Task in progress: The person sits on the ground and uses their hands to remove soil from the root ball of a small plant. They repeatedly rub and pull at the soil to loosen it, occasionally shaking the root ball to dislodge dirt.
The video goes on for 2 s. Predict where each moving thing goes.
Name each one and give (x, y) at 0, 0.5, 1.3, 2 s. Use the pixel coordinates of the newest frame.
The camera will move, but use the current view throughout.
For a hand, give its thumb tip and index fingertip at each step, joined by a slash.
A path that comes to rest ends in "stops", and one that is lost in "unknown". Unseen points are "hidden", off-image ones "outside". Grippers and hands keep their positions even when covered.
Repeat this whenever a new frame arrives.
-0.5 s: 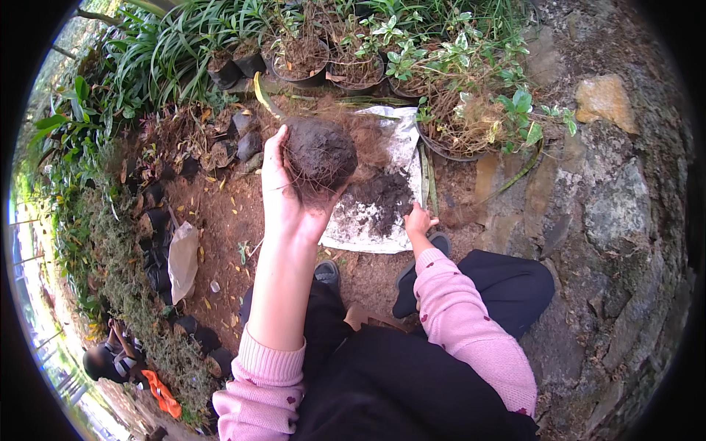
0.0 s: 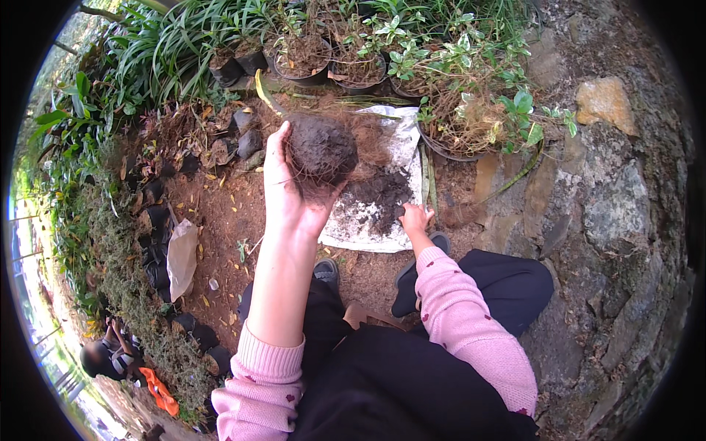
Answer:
small plant with round soil root ball: (321, 150) (321, 149) (319, 147) (326, 135)
left hand: (283, 123)/(312, 120) (280, 122)/(311, 119) (288, 114)/(318, 109) (286, 109)/(319, 102)
right hand: (401, 221)/(405, 210) (402, 222)/(406, 211) (399, 212)/(406, 206) (418, 201)/(422, 193)

